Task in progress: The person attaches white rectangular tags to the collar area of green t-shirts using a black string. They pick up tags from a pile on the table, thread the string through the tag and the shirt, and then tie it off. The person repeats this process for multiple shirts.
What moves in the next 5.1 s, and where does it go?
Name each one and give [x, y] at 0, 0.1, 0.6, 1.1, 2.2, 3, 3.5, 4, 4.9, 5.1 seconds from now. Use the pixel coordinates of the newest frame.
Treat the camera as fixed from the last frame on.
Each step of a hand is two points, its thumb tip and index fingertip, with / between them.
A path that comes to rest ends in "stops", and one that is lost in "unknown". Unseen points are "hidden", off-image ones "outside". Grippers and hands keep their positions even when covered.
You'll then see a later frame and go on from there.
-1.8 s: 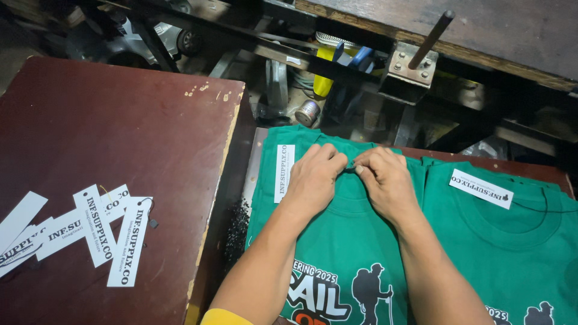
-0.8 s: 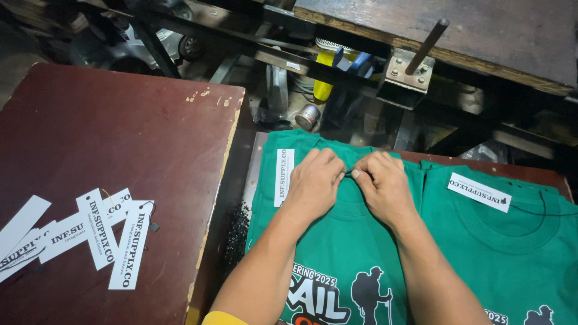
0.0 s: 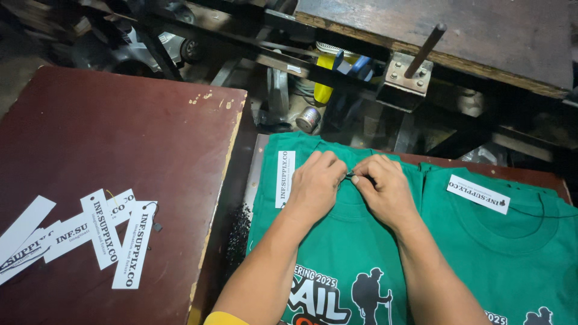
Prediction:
right hand: [352, 177]/[359, 180] [352, 177]/[357, 179] [348, 173]/[349, 173] [349, 174]/[353, 177] [349, 175]/[358, 172] [353, 174]/[359, 177] [353, 174]/[357, 177] [354, 174]/[358, 178] [355, 172]/[358, 174] [356, 169]/[360, 173]

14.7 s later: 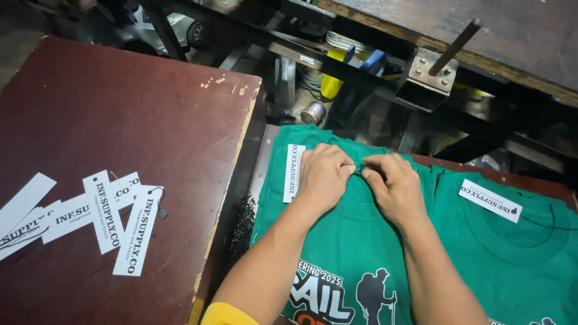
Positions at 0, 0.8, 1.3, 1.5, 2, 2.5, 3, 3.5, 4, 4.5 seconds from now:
right hand: [365, 171]/[365, 164] [362, 173]/[368, 176] stops

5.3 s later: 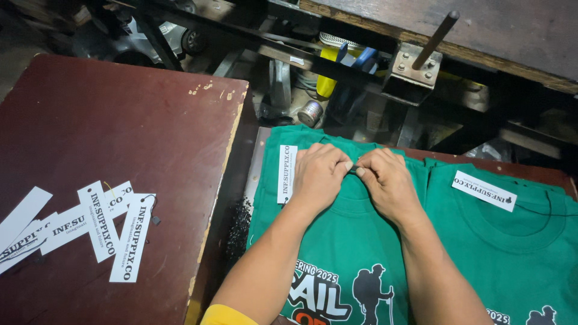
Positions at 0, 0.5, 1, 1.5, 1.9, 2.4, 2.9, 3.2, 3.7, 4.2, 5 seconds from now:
black tag string: [354, 168] [353, 169] [355, 170] [355, 169] [354, 167] [355, 169] [359, 169] [361, 171] [381, 173] stops
left hand: [349, 163]/[347, 166] [346, 165]/[344, 166] [349, 164]/[348, 166] [350, 164]/[347, 167] [344, 163]/[343, 164] [349, 164]/[347, 168] [355, 170]/[354, 168] [352, 162]/[348, 165] [352, 153]/[354, 143] outside/[373, 313] outside/[356, 311]
right hand: [356, 168]/[360, 171] [357, 168]/[361, 171] [357, 168]/[361, 172] [357, 170]/[360, 172] [358, 169]/[362, 172] [358, 171]/[359, 171] [358, 166]/[363, 172] [374, 157]/[372, 162] [428, 160]/[425, 158] [474, 183]/[470, 186] [445, 233]/[427, 239]

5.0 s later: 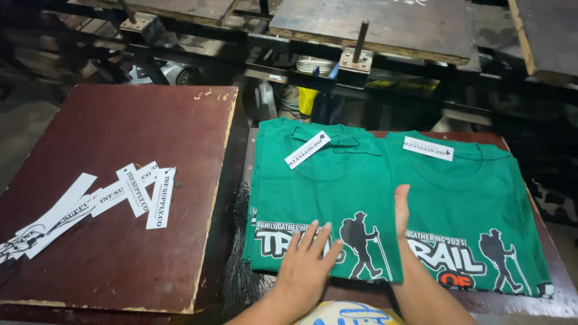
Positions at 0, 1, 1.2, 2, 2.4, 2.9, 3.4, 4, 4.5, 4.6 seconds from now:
green printed t-shirt: [325, 203] [474, 205] [479, 207] [481, 207] [481, 204] [468, 212] [349, 194] stops
white rectangular tag: [307, 150] [307, 150] [307, 150] [465, 148] [445, 156] [445, 156] hidden hidden hidden hidden
white rectangular tag: [161, 198] [161, 198] [161, 198] [161, 198] [161, 198] [161, 198] [161, 198] [159, 187] [158, 181] [159, 176]
left hand: [318, 266]/[339, 243] [445, 262]/[460, 253] [447, 257]/[460, 248] [443, 140]/[445, 142] [447, 134]/[448, 128] [430, 161]/[426, 161] [344, 165]/[342, 157] [168, 200]/[151, 201] [157, 194]/[145, 185] [155, 189]/[148, 184]
right hand: [407, 189]/[394, 196] [485, 181]/[469, 185] [503, 174]/[486, 177] [477, 164]/[473, 156] [472, 169]/[472, 161] [468, 165]/[471, 166] [404, 154]/[402, 138] [193, 185]/[184, 174] [165, 180]/[166, 165] [170, 169]/[172, 165]

